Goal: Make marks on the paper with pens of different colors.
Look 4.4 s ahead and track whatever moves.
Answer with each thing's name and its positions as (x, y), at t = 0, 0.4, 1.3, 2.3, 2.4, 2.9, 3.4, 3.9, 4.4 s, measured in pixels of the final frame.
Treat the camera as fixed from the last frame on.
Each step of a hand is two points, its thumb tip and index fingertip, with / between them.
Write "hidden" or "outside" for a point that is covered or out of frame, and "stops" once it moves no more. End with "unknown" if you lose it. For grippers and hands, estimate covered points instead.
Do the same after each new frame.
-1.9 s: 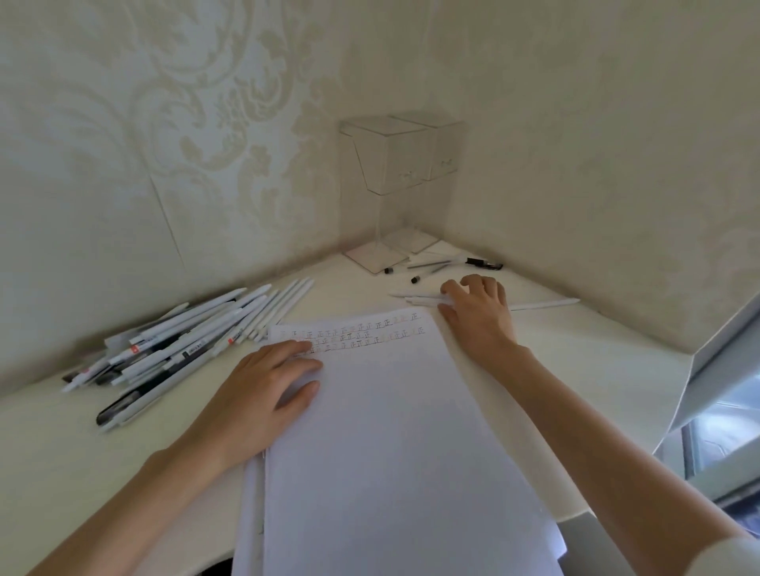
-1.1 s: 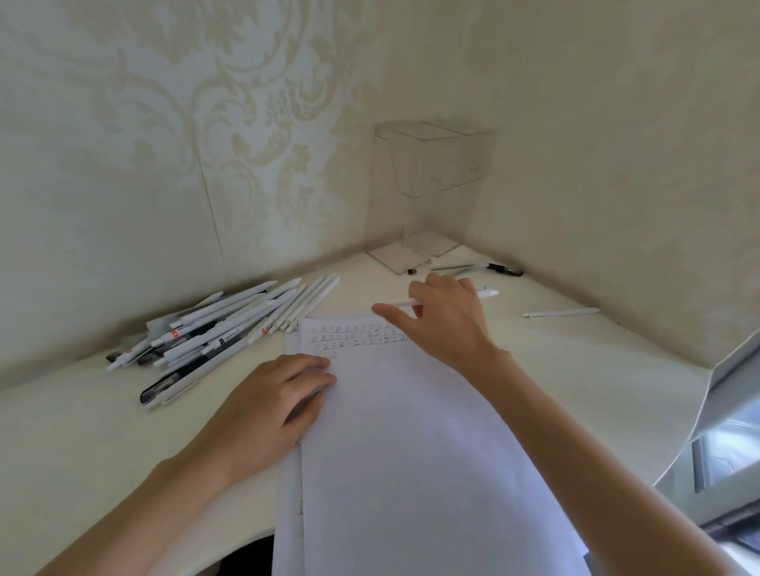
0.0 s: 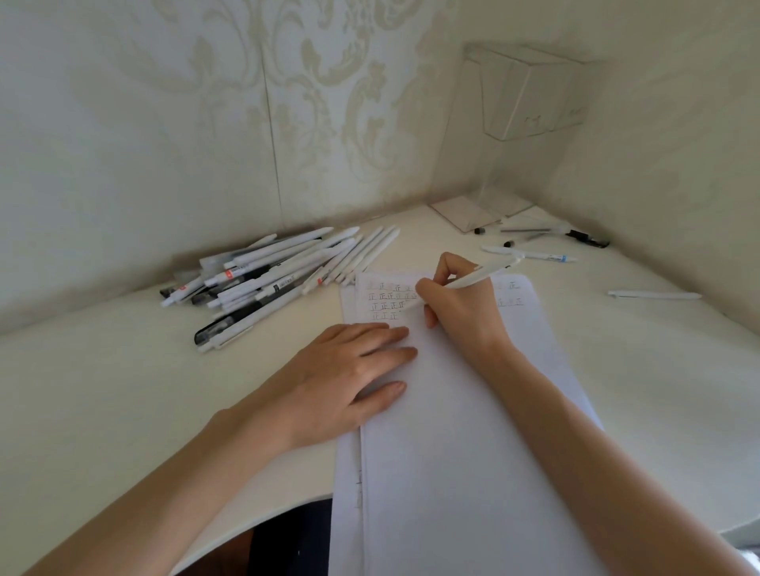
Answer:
white pen with black label: (463, 281) (465, 278) (463, 281) (374, 328) (373, 330) (330, 245) (244, 245) stops
left hand: (403, 382)/(411, 352) (404, 382)/(416, 348) (404, 382)/(416, 348) (399, 383)/(397, 351) (399, 390)/(393, 361) (335, 289)/(337, 287) (393, 314)/(397, 305) (491, 378)/(492, 328) (449, 375)/(447, 360)
right hand: (423, 289)/(440, 294) (425, 288)/(442, 292) (423, 293)/(442, 297) (380, 302)/(372, 277) (381, 306)/(371, 281) (391, 276)/(393, 226) (447, 258)/(443, 226) (621, 296)/(623, 289) (566, 265)/(587, 286)

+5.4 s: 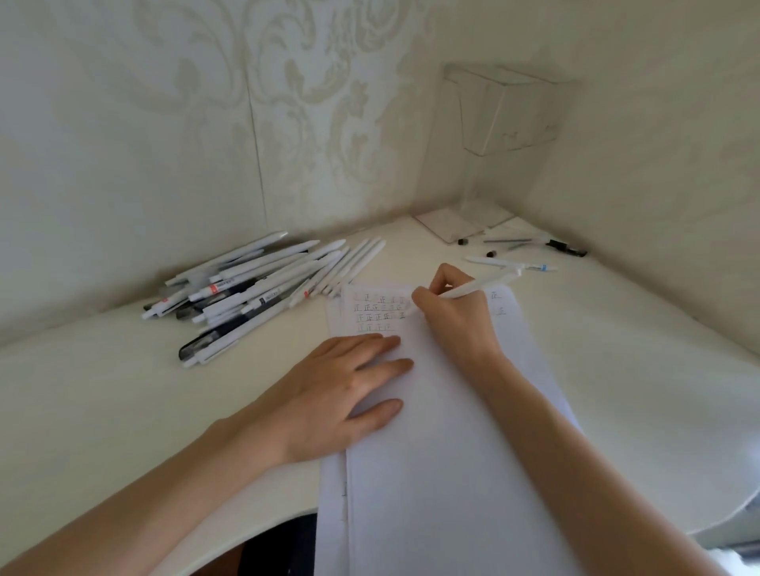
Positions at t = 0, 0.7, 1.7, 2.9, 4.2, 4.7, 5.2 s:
white pen with red label: (465, 289) (456, 289) (449, 301) (228, 255) stops
white pen with blue label: (511, 264) (511, 264) (511, 264) (511, 264) (457, 307) (485, 319) (497, 294)
left hand: (405, 401)/(412, 357) (403, 400)/(413, 358) (396, 376)/(395, 331) (414, 347)/(412, 327) (371, 375)/(384, 363) (368, 374)/(382, 363) (386, 378)/(397, 361)
right hand: (416, 295)/(437, 303) (412, 301)/(435, 306) (396, 284)/(410, 290) (459, 273)/(442, 249) (442, 330)/(425, 307) (418, 322)/(449, 336) (495, 267)/(476, 241)

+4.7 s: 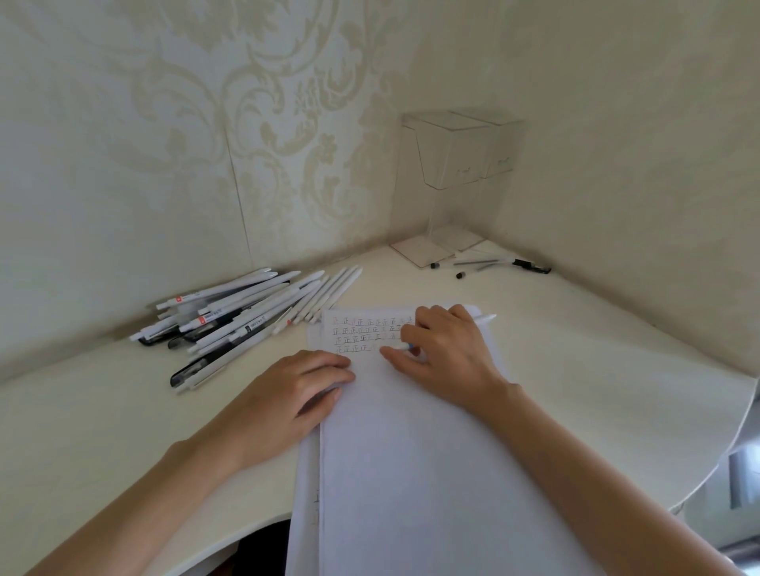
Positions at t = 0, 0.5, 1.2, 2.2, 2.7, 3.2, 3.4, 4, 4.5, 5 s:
white pen with blue label: (449, 334) (452, 310) (433, 309) (431, 310) (436, 314) (358, 350) (326, 279) hidden hidden hidden
clear pen with black end: (470, 262) (470, 262) (470, 262) (470, 262) (470, 262) (470, 262) (470, 262) (470, 262) (473, 269) (514, 281)
left hand: (340, 389)/(356, 379) (357, 391)/(370, 377) (370, 395)/(385, 373) (371, 394)/(385, 373) (369, 385)/(375, 366) (374, 405)/(377, 357) (313, 337)/(328, 313) (400, 369)/(406, 344) (399, 367)/(407, 348) (389, 360)/(399, 353)
right hand: (387, 340)/(418, 351) (446, 286)/(430, 265) (394, 315)/(414, 321) (394, 319)/(415, 323) (385, 296)/(403, 314) (379, 331)/(352, 297) (379, 326)/(363, 274) (475, 291)/(453, 266) (477, 283)/(471, 282) (513, 297)/(492, 267)

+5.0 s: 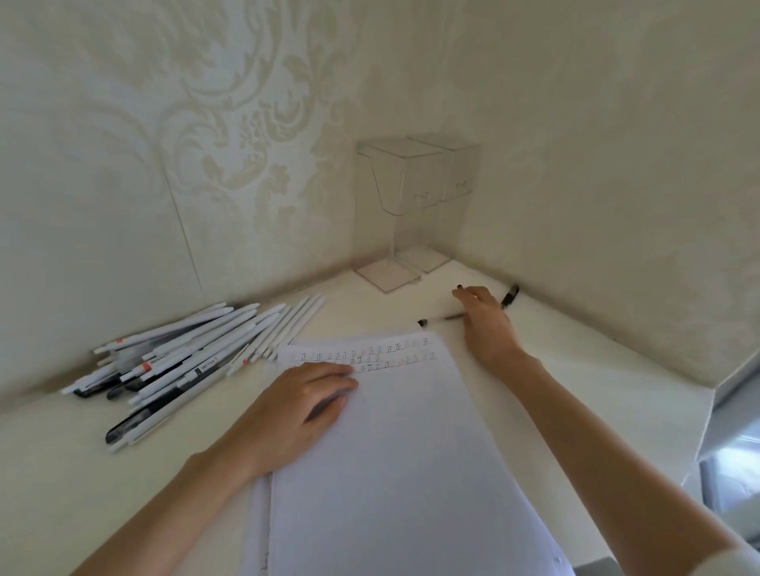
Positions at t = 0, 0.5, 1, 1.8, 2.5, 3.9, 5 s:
clear pen with black end: (479, 302) (385, 310) (360, 353) (406, 338) (392, 347) (400, 346) (389, 345)
left hand: (347, 397)/(360, 386) (327, 381)/(329, 356) (329, 379)/(330, 375) (352, 410)/(342, 387) (349, 410)/(355, 399) (315, 398)/(303, 344) (323, 387)/(301, 379)
right hand: (478, 318)/(456, 289) (379, 302)/(382, 319) (334, 364)/(336, 365) (358, 339)/(375, 352) (357, 359)/(379, 365) (354, 348)/(375, 356) (364, 360)/(377, 359)

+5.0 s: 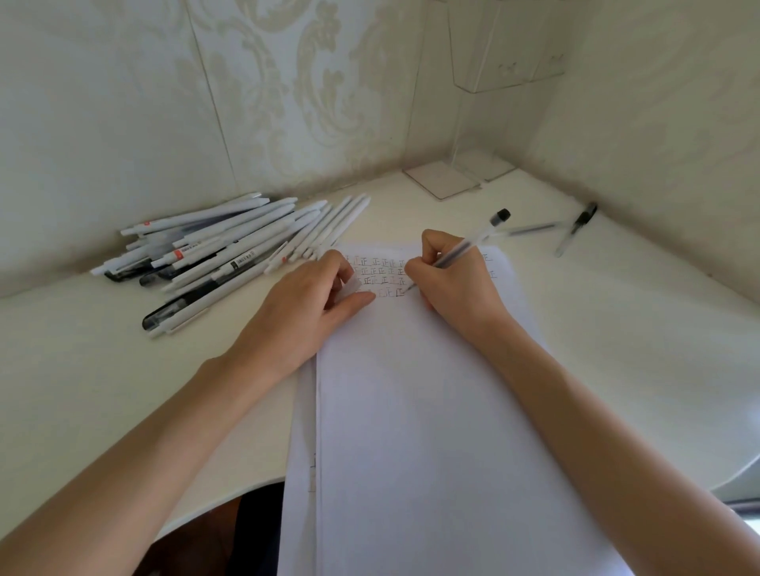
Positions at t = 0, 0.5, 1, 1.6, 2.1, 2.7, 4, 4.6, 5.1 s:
clear pen with black end: (455, 253) (447, 258) (430, 274) (212, 211) (220, 217) stops
clear pen with black end: (522, 230) (522, 230) (522, 230) (522, 230) (527, 233) (561, 179) (484, 249) (469, 255) (468, 254)
left hand: (371, 295)/(347, 284) (377, 294)/(327, 303) (383, 311)/(346, 321) (202, 228)/(188, 193) (421, 350)/(435, 301) (410, 315)/(407, 294) (415, 334)/(411, 300) (410, 323)/(412, 301) (410, 320)/(412, 303)
right hand: (418, 270)/(435, 269) (419, 218)/(407, 261) (389, 255)/(399, 290) (427, 217)/(423, 233) (527, 242)/(520, 215) (543, 184)/(549, 194) (426, 252)/(453, 261) (428, 266)/(451, 272) (429, 267)/(449, 273)

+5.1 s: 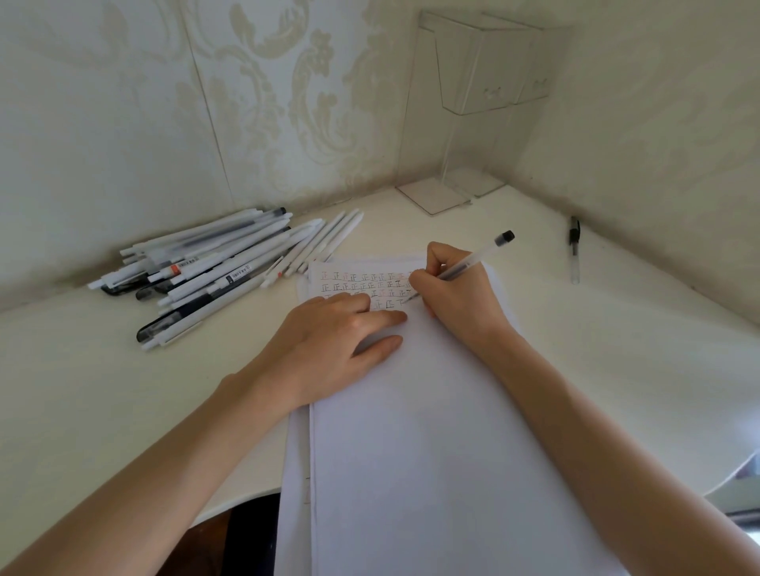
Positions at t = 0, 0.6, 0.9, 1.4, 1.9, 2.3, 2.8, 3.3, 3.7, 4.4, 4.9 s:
clear pen with black end: (457, 268) (459, 266) (474, 262) (458, 266) (438, 279) (385, 225) (234, 229) (247, 226) stops
pen with black cap and grip: (575, 247) (575, 247) (575, 247) (575, 247) (575, 247) (575, 247) (575, 247) (579, 246) (526, 222) (477, 274) (496, 275)
left hand: (401, 332)/(403, 315) (399, 336)/(406, 316) (354, 304)/(366, 277) (382, 302)/(369, 295) (387, 312)/(367, 317) (349, 262)/(355, 245) (242, 230)/(237, 191) (457, 343)/(464, 305) (440, 303)/(440, 276) (436, 292)/(420, 298) (455, 299)/(423, 281)
right hand: (420, 281)/(439, 286) (421, 281)/(444, 283) (413, 243)/(439, 268) (412, 242)/(436, 272) (386, 266)/(419, 292) (396, 240)/(398, 250) (419, 236)/(420, 259) (569, 253)/(594, 262) (539, 236)/(533, 235) (463, 278)/(459, 278) (481, 265)/(446, 274)

